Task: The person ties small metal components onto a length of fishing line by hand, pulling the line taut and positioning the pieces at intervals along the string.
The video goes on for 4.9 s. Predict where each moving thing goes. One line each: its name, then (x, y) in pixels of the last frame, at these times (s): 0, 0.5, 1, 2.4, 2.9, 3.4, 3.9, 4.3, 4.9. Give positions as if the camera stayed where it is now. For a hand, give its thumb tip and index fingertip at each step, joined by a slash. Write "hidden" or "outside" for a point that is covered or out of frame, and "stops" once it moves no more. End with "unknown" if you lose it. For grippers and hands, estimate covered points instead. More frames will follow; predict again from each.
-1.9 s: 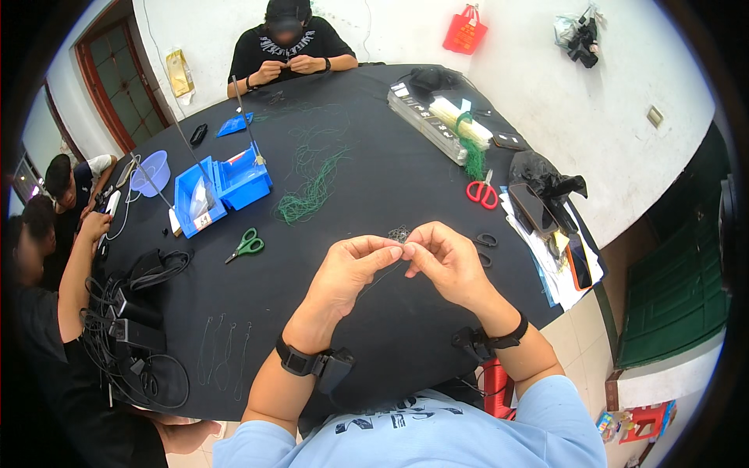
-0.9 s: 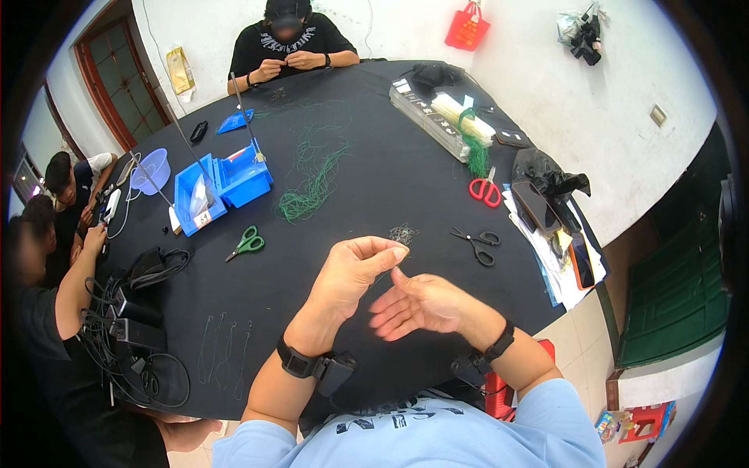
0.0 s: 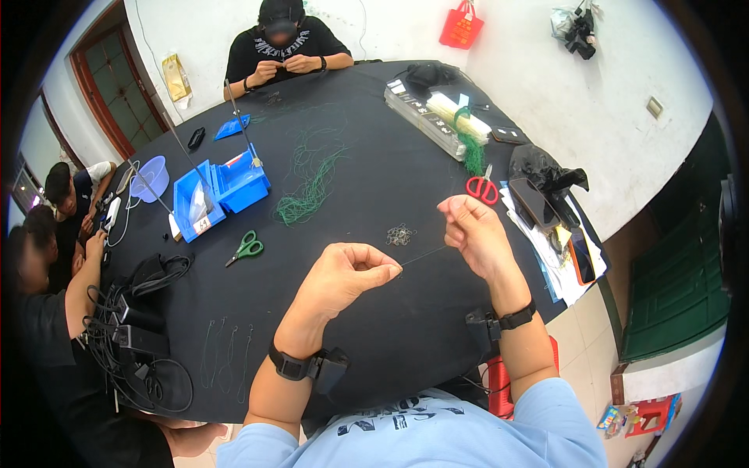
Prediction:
green fishing line with small metal fitting: (424, 255) (414, 296) (419, 297) (376, 313) (375, 312) (387, 304) (382, 300) (372, 308) (377, 299)
left hand: (395, 271)/(393, 268) (399, 266)/(398, 263) (402, 272)/(401, 269) (376, 285)/(373, 280) (373, 293)/(370, 291) (374, 304)/(372, 302) (376, 303)/(375, 300) (365, 296)/(362, 291) (372, 303)/(371, 301)
right hand: (457, 198)/(445, 208) (424, 255)/(429, 273) (426, 268)/(432, 282) (389, 291)/(379, 300) (382, 312)/(373, 316) (393, 290)/(397, 283) (382, 293)/(384, 291) (379, 316)/(382, 313) (380, 300)/(383, 301)

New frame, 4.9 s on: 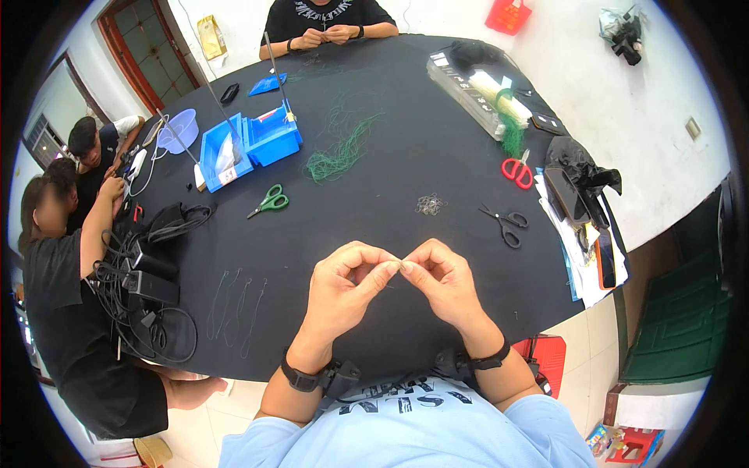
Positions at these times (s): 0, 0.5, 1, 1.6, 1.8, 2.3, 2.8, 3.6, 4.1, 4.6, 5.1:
left hand: (394, 268)/(394, 265) (400, 267)/(398, 264) (389, 260)/(389, 256) (388, 263)/(390, 263) (394, 265)/(394, 263) (391, 256)/(391, 257) (398, 264)/(395, 266) (382, 249)/(380, 249) (389, 252)/(390, 251) (398, 257)/(397, 253) (389, 259)/(389, 258)
right hand: (403, 266)/(405, 268) (416, 261)/(418, 256) (403, 283)/(404, 278) (409, 273)/(410, 270) (411, 256)/(415, 256) (410, 250)/(412, 250) (421, 245)/(423, 245) (400, 267)/(409, 246) (403, 258)/(409, 251) (409, 261)/(415, 256) (417, 260)/(424, 254)

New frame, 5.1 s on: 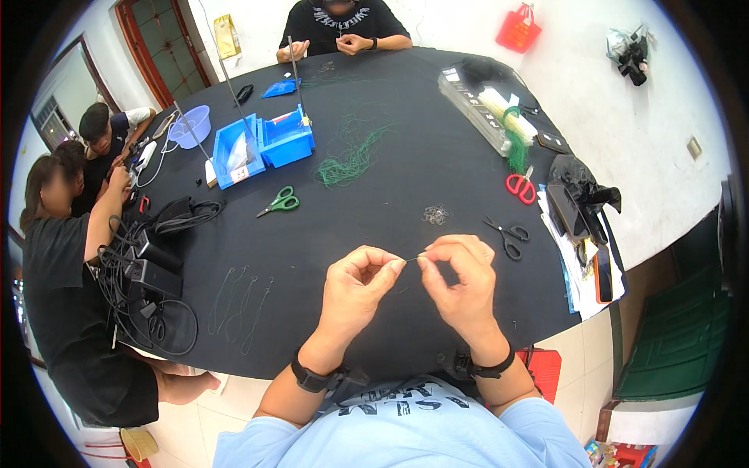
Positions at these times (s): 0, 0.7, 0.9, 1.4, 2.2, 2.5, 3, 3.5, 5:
green fishing line with small metal fitting: (411, 260) (445, 255) (445, 261) (449, 262) (426, 250) (436, 249) (400, 301) (411, 320) (408, 303)
left hand: (398, 263)/(397, 261) (376, 274)/(376, 274) (373, 278)/(373, 277) (369, 277)/(370, 277) (260, 248)/(268, 246) (278, 256)/(282, 255) (374, 264)/(384, 257) (390, 268)/(389, 253) (379, 250)/(386, 248)
right hand: (425, 264)/(432, 259) (558, 223)/(561, 226) (576, 226)/(578, 228) (567, 232)/(569, 235) (517, 242)/(513, 243) (520, 227)/(518, 229) (426, 273)/(430, 269) (405, 273)/(406, 265) (414, 287)/(416, 283)

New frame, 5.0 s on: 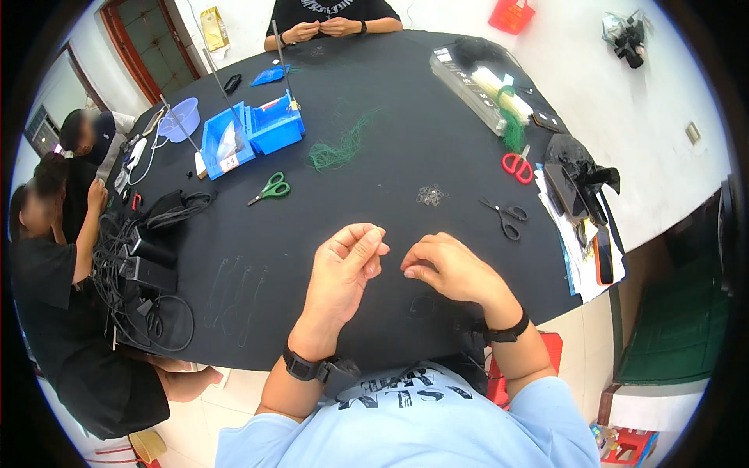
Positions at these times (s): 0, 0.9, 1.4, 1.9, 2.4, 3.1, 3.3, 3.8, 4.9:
green fishing line with small metal fitting: (404, 287) (399, 248) (397, 246) (399, 269) (396, 257) (241, 265) (219, 277) (214, 280) hidden
left hand: (372, 232)/(379, 230) (388, 241)/(394, 240) (392, 244)/(394, 241) (400, 257)/(400, 254) (392, 255)/(393, 250) (225, 295)/(225, 288) (203, 297)/(203, 293) (198, 311)/(194, 308) (180, 316)/(167, 310)
right hand: (410, 269)/(412, 265) (403, 236)/(401, 236) (411, 228)/(403, 234) (405, 241)/(396, 244) (401, 233)/(396, 234) (250, 220)/(252, 225) (221, 232)/(225, 236) (217, 241)/(222, 238) (155, 343)/(95, 270)

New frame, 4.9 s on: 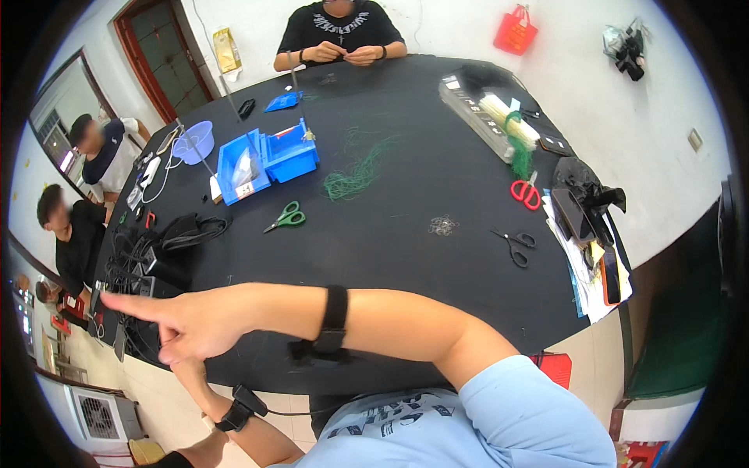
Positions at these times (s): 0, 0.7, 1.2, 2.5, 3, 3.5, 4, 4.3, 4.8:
loose bundle of green lines: (353, 174) (353, 174) (360, 172) (370, 165) (355, 168) stops
left hand: (193, 337)/(180, 329) (349, 212)/(349, 207) (354, 200)/(347, 196) (356, 192)/(352, 194) (356, 166)/(350, 155) (397, 209)/(391, 184) unknown
right hand: (175, 363)/(115, 289) (441, 191)/(432, 181) (475, 193)/(468, 187) (456, 225)/(460, 221) (452, 151)/(453, 144) (431, 130)/(430, 119) (413, 128)/(397, 120) (415, 126)/(405, 122) (459, 148)/(448, 142)

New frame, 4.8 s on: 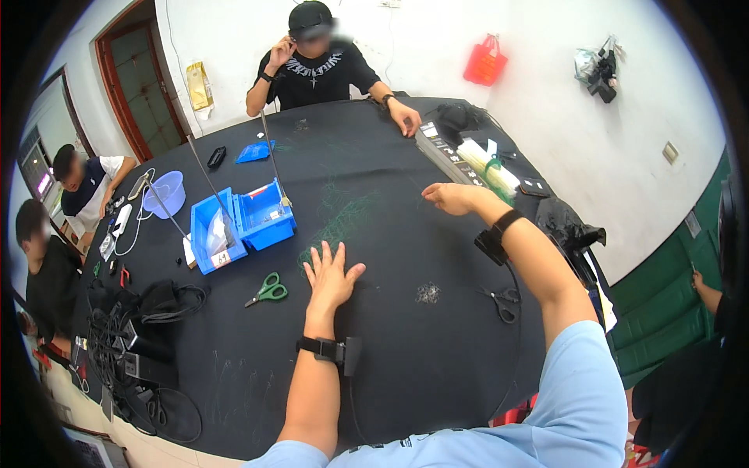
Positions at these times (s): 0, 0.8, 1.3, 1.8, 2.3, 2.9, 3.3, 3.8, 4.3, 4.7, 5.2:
single green fishing line: (398, 204) (368, 286) (369, 345) (400, 342) (415, 352) (411, 343) (411, 345) (406, 338) stops
left hand: (362, 266)/(340, 245) (347, 265)/(380, 274) (340, 277)/(354, 277) (376, 308)/(389, 318) (401, 343)/(408, 358) (405, 328)/(405, 330) (404, 334)/(400, 334) (376, 312)/(378, 314) (379, 314)/(383, 315) (379, 314)/(382, 315) (386, 317)/(390, 315)
right hand: (438, 204)/(427, 197) (420, 317)/(385, 305) (414, 385)/(387, 378) (430, 345)/(418, 340) (412, 332)/(398, 324) (414, 325)/(415, 321) (414, 330)/(414, 326) (442, 295)/(446, 291) (434, 294)/(440, 291) (435, 292)/(441, 289) (425, 295)/(424, 301)

